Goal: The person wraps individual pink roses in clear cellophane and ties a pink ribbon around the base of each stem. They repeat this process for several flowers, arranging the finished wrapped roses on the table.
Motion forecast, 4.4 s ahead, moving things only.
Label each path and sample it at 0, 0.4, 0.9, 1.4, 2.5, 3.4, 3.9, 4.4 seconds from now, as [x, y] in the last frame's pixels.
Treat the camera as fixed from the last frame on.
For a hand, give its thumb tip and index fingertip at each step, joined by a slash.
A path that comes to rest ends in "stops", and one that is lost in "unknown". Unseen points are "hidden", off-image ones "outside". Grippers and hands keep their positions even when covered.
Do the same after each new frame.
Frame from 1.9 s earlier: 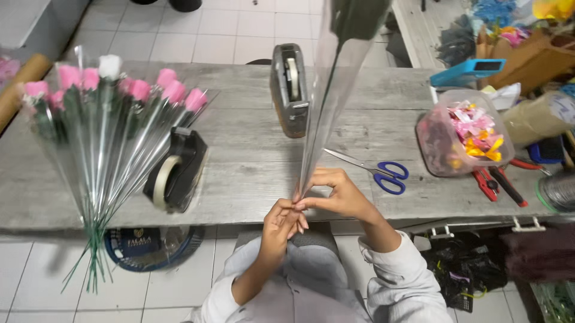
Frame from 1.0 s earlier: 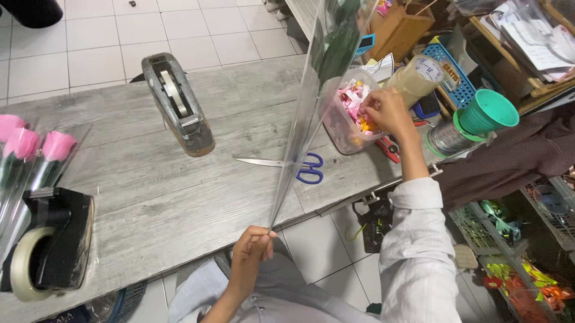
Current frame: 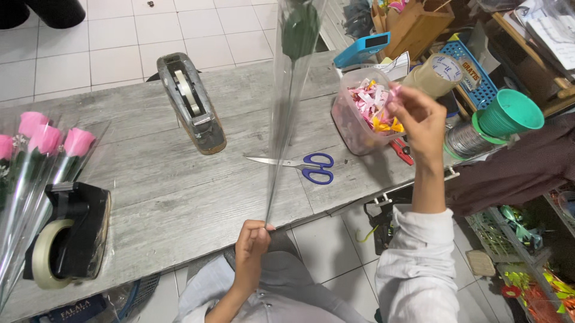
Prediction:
white rose in cellophane: [287, 99] [249, 118] [160, 146] [164, 117] [216, 126] [251, 128] [274, 139] [285, 132]
pink ribbon bow: [394, 92] [280, 240] [237, 259] [225, 266] [208, 250] [219, 251] stops
left hand: [261, 229]/[270, 232] [251, 243]/[255, 238] [222, 243]/[221, 240] [187, 243]/[213, 233] [206, 249]/[212, 251] [213, 252]/[218, 258] [225, 257]/[224, 256] [225, 249]/[229, 258]
right hand: [388, 105]/[391, 85] [278, 245]/[282, 232] [236, 251]/[233, 253] [226, 257]/[222, 260] [202, 251]/[200, 248] [225, 246]/[222, 239] [218, 248]/[203, 250] [214, 259]/[209, 258]

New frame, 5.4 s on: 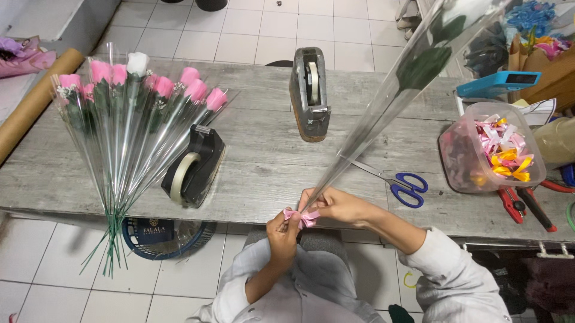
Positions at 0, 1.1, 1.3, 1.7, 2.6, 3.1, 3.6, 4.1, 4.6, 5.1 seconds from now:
white rose in cellophane: [382, 117] [336, 102] [372, 112] [321, 110] [381, 119] [325, 104] [361, 107] [334, 98] [377, 109] [385, 112]
pink ribbon bow: [301, 216] [305, 205] [307, 209] [306, 204] [315, 212] [307, 207] [315, 214] [314, 212] [316, 218] [321, 212]
left hand: [296, 213]/[299, 224] [304, 198]/[308, 216] [308, 201]/[310, 218] [303, 198]/[313, 217] [315, 211]/[318, 222] [306, 203]/[311, 219] [316, 210]/[318, 224] [313, 206]/[315, 226] [319, 207]/[315, 235] [318, 213]/[324, 208]
right hand: [303, 217]/[301, 215] [314, 208]/[312, 198] [313, 208]/[311, 205] [314, 207]/[318, 211] [320, 214]/[319, 207] [312, 206]/[310, 203] [317, 210]/[314, 208] [318, 211]/[313, 206] [317, 215]/[316, 211] [323, 209]/[323, 206]

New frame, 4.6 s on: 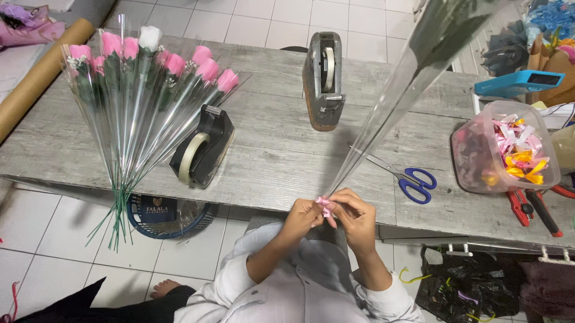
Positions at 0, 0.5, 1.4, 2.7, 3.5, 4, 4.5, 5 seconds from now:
white rose in cellophane: [395, 99] [402, 103] [354, 104] [356, 107] [336, 104] [339, 104] [331, 103] [327, 103]
pink ribbon bow: [323, 206] [328, 200] [322, 207] [332, 204] [328, 205] [331, 206] [332, 206] [335, 203]
left hand: [327, 195]/[321, 223] [325, 201]/[330, 197] [332, 193]/[330, 183] [341, 189]/[340, 176] stops
right hand: [325, 203]/[324, 199] [331, 198]/[331, 194] [325, 205]/[325, 201] [336, 202]/[336, 195] [331, 205]/[326, 200] [332, 206]/[338, 200] [330, 204]/[329, 204] [334, 204]/[333, 200]

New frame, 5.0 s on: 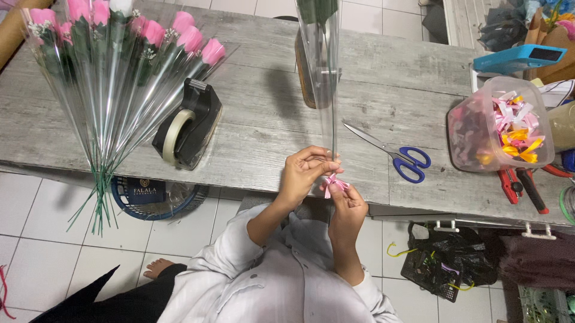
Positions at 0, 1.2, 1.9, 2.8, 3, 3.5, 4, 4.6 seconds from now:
white rose in cellophane: [327, 76] [371, 80] [347, 85] [424, 57] [416, 86] [413, 97] stops
pink ribbon bow: [333, 184] [328, 187] [337, 187] [424, 162] [438, 155] [433, 156] stops
white rose in cellophane: [111, 79] [111, 79] [111, 79] [111, 79] [111, 79] [111, 79] [106, 78] [183, 54]
pink rose in cellophane: [101, 83] [101, 83] [101, 83] [101, 83] [101, 83] [101, 83] [92, 84] [156, 54]
left hand: [341, 166]/[336, 154] [338, 177]/[338, 164] [344, 174]/[344, 162] [272, 159]/[259, 133] [176, 149]/[177, 142] [117, 163]/[105, 156] [84, 168]/[80, 166] [155, 188]/[152, 183]
right hand: [332, 184]/[331, 180] [324, 188]/[330, 185] [330, 185]/[334, 185] [416, 176]/[420, 175] [436, 170]/[437, 168] [433, 170]/[441, 167] [448, 176]/[455, 173] [328, 180]/[327, 174]

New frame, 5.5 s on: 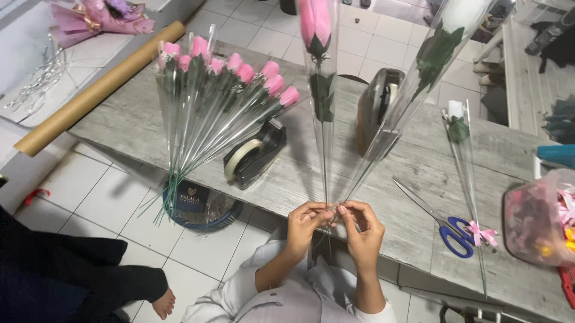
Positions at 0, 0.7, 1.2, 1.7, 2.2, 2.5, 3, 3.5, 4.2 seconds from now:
white rose in cellophane: [402, 117] [439, 140] [433, 137] [480, 146] [518, 165] [537, 177] [548, 198] [540, 194] [552, 204]
pink rose in cellophane: [323, 112] [344, 150] [348, 153] stops
left hand: [330, 214]/[326, 209] [346, 210]/[335, 206] [386, 251]/[383, 252] [413, 256]/[415, 258] [409, 247]/[413, 251] [409, 255]/[414, 261] [407, 255]/[415, 258] [409, 256]/[414, 262] [411, 258]/[416, 265]
right hand: [342, 210]/[344, 206] [391, 224]/[393, 222] [395, 231]/[397, 230] [554, 258]/[561, 247] outside/[569, 214] outside outside outside outside

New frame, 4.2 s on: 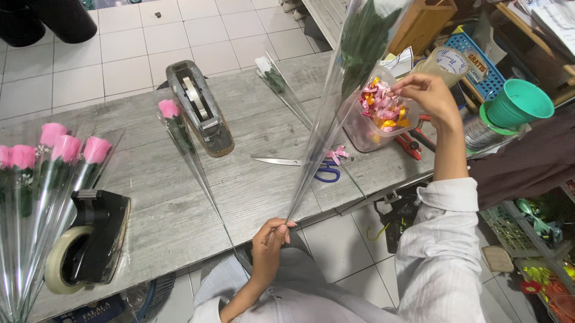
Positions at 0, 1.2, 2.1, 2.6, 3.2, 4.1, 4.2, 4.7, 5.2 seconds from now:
white rose in cellophane: [334, 117] [305, 107] [219, 117] [234, 86] [256, 99] [343, 157] [349, 173] [333, 148] [335, 124]
pink ribbon bow: [387, 94] [323, 180] [262, 232] [263, 219] [239, 213] [240, 241] [239, 246] [236, 239] [239, 234]
left hand: [283, 226]/[292, 226] [284, 217]/[289, 213] [259, 218]/[267, 223] [234, 211]/[250, 208] [239, 213]/[250, 214] [240, 234]/[245, 237] [241, 239]/[248, 237] [242, 230]/[248, 239] [249, 227]/[249, 228]
right hand: [397, 92]/[394, 88] [326, 181]/[330, 178] [266, 227]/[261, 228] [267, 215]/[263, 216] [243, 214]/[242, 211] [253, 234]/[245, 217] [251, 240]/[234, 230] [241, 238]/[229, 231] [240, 233]/[238, 227]

